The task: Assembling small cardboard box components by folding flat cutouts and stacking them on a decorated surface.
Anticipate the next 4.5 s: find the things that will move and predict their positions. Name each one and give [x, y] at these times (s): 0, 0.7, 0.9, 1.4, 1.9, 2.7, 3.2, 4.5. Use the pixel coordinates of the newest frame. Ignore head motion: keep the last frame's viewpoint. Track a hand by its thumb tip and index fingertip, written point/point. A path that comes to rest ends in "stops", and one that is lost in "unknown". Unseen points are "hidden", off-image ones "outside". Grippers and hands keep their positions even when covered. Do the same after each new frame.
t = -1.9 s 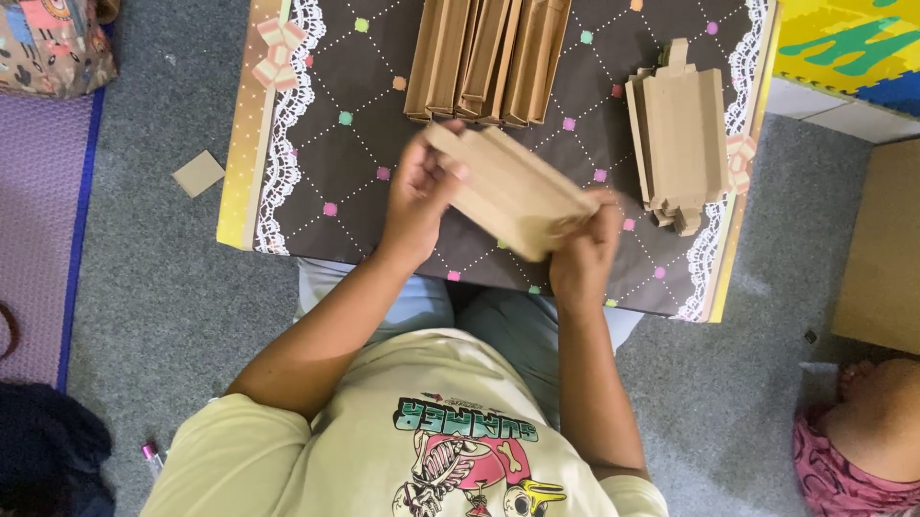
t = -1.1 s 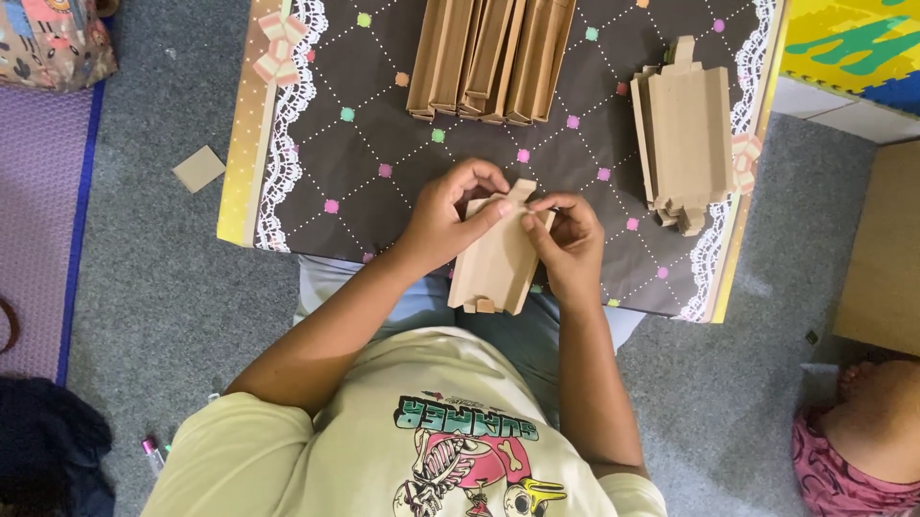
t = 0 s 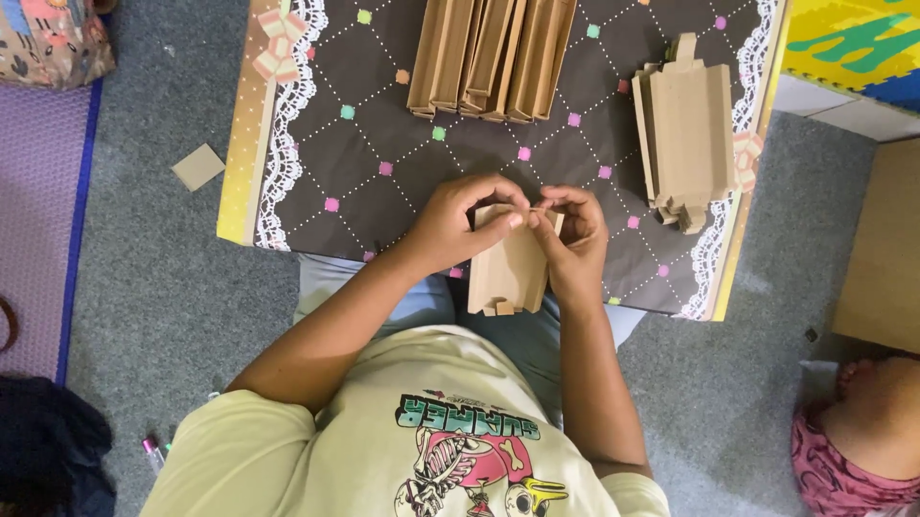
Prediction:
brown cardboard box cutout: [510, 260] [506, 260] [506, 262] [509, 264] [534, 242] [509, 251] [508, 204] [503, 198]
left hand: [523, 217]/[528, 203] [515, 206]/[521, 199] [524, 211]/[528, 206] [518, 216]/[521, 202] [522, 230]/[529, 188] [507, 219]/[511, 205] [480, 179]/[476, 161] [487, 189]/[487, 195]
right hand: [529, 214]/[548, 189] [506, 234]/[528, 193] [513, 224]/[531, 199] [519, 224]/[530, 198] [579, 198]/[588, 191] [582, 196]/[577, 189] [557, 223]/[576, 169] [525, 217]/[531, 204]

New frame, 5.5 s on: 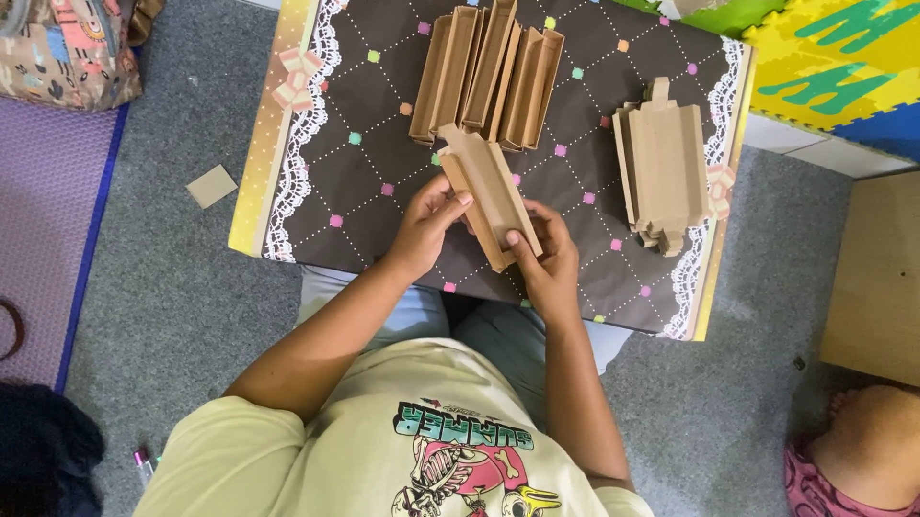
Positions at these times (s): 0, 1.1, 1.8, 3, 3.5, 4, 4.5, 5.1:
brown cardboard box cutout: [487, 198] [490, 218] [493, 225] [482, 254] [481, 257] [475, 258] [475, 263] [499, 216]
left hand: [469, 194]/[471, 195] [497, 224]/[493, 176] [480, 211]/[508, 183] [497, 236]/[524, 236] [504, 247]/[500, 266] [503, 241]/[505, 261] [502, 240]/[512, 257] [488, 232]/[512, 225]
right hand: [513, 231]/[528, 197] [487, 248]/[511, 214] [505, 238]/[524, 218] [529, 240]/[525, 213] [528, 236]/[536, 226] [524, 243]/[526, 229] [518, 234]/[528, 224] [536, 236]/[545, 234]

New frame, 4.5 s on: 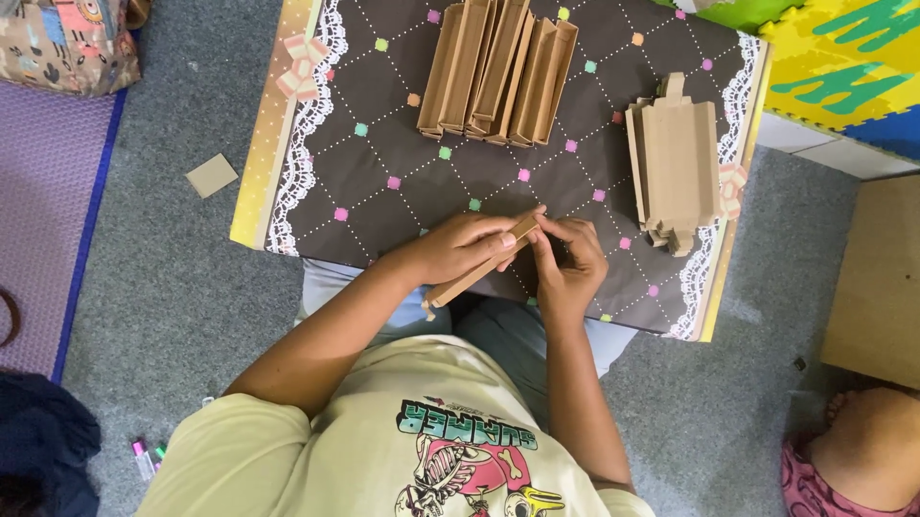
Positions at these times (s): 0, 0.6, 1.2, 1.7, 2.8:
brown cardboard box cutout: [483, 260] [509, 212] [515, 265] [494, 261] [485, 263]
left hand: [512, 237]/[521, 254] [498, 228]/[522, 222] [522, 257]/[510, 266] [515, 237]/[532, 209] [519, 238]/[532, 213]
right hand: [527, 231]/[538, 221] [545, 233]/[554, 231] [537, 237]/[566, 229] [540, 232]/[542, 223] [531, 238]/[544, 226]

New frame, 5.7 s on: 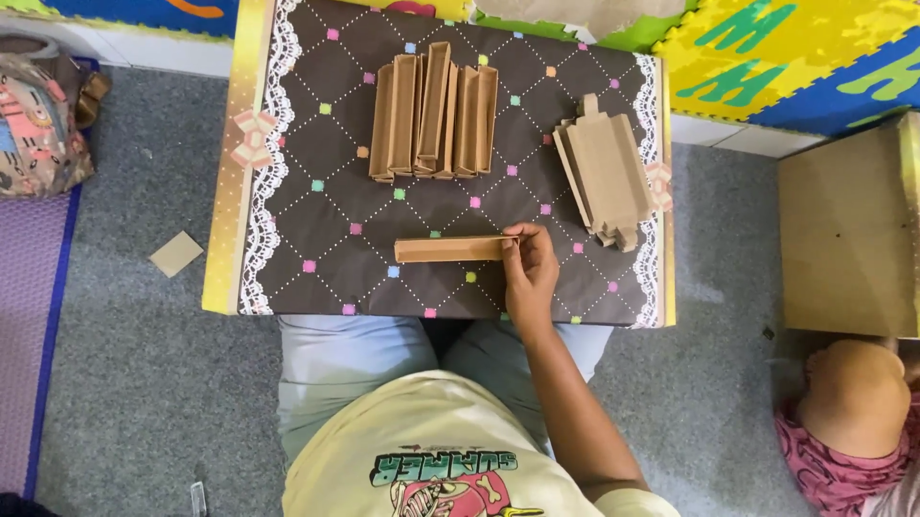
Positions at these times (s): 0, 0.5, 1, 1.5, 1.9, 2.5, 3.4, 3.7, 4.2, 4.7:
brown cardboard box cutout: [456, 250] [511, 196] [539, 147] [488, 122] stops
brown cardboard box cutout: [608, 171] [608, 171] [608, 171] [608, 171] [608, 171] [610, 166] [623, 154] [501, 247] [486, 261] [479, 245]
right hand: [511, 237]/[512, 230] [555, 206]/[565, 207] [565, 182]/[576, 179] [500, 155]/[497, 156] [512, 172]/[519, 147] [592, 192]/[598, 187] [634, 196]/[634, 198] [525, 283]/[538, 293] [497, 281]/[510, 283] [491, 270]/[489, 249]

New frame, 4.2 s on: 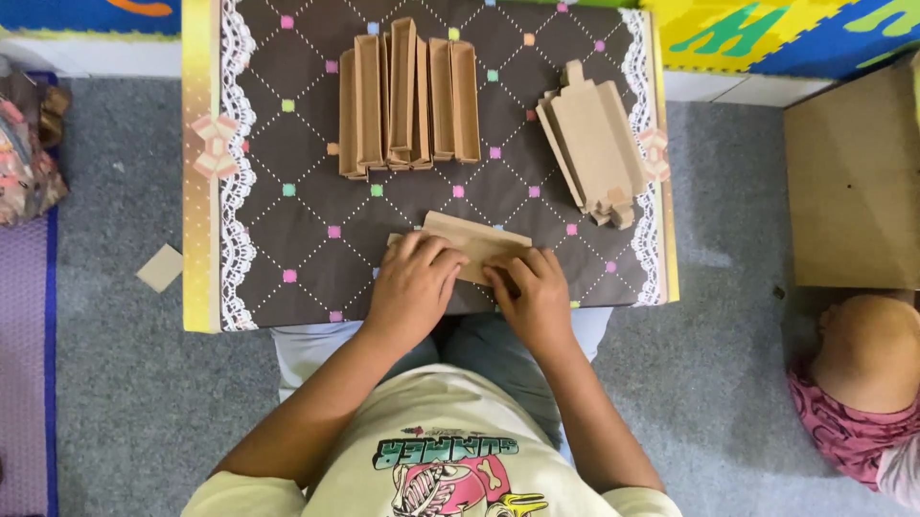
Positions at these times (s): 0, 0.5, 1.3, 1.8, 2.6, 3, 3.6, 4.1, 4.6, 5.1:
brown cardboard box cutout: [474, 248] [465, 232] [464, 216] [465, 215] [464, 215] [463, 216] [462, 215] [459, 221] stops
left hand: [459, 266]/[463, 263] [470, 302]/[464, 252] [448, 259]/[441, 224] [453, 249]/[459, 235] [438, 263]/[438, 236] [433, 268]/[424, 239] [431, 252]/[418, 240] [424, 247]/[410, 181] [446, 244]/[451, 219] [427, 243]/[444, 219]
right hand: [487, 269]/[501, 270] [480, 258]/[475, 236] [490, 252]/[491, 220] [491, 238]/[484, 224] [517, 262]/[494, 228] [511, 251]/[503, 229] [510, 226]/[516, 170] [508, 220]/[492, 196] [481, 233]/[460, 219] [499, 224]/[484, 223]

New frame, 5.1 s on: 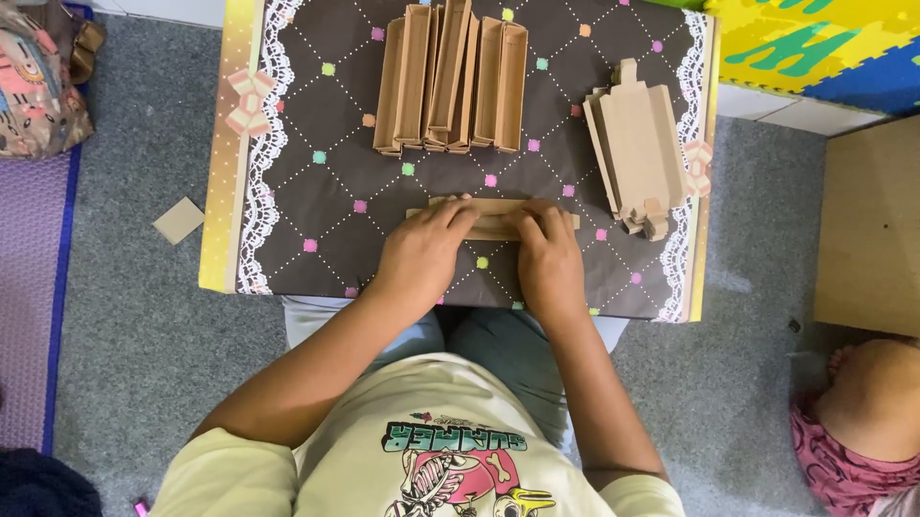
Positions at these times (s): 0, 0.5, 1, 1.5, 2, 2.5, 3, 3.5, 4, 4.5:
left hand: [450, 233]/[471, 212] [454, 233]/[481, 206] [463, 236]/[482, 204] [468, 238]/[476, 212] [468, 240]/[477, 212] [466, 212]/[475, 196] [467, 226]/[468, 229] [466, 241]/[475, 237] [475, 249]/[478, 236] [484, 267]/[471, 202]
right hand: [527, 224]/[512, 221] [523, 220]/[507, 212] [523, 225]/[508, 215] [519, 233]/[501, 217] [520, 226]/[504, 216] [513, 210]/[506, 200] [518, 221]/[514, 226] [520, 246]/[502, 236] [504, 250]/[500, 229] [507, 240]/[511, 218]

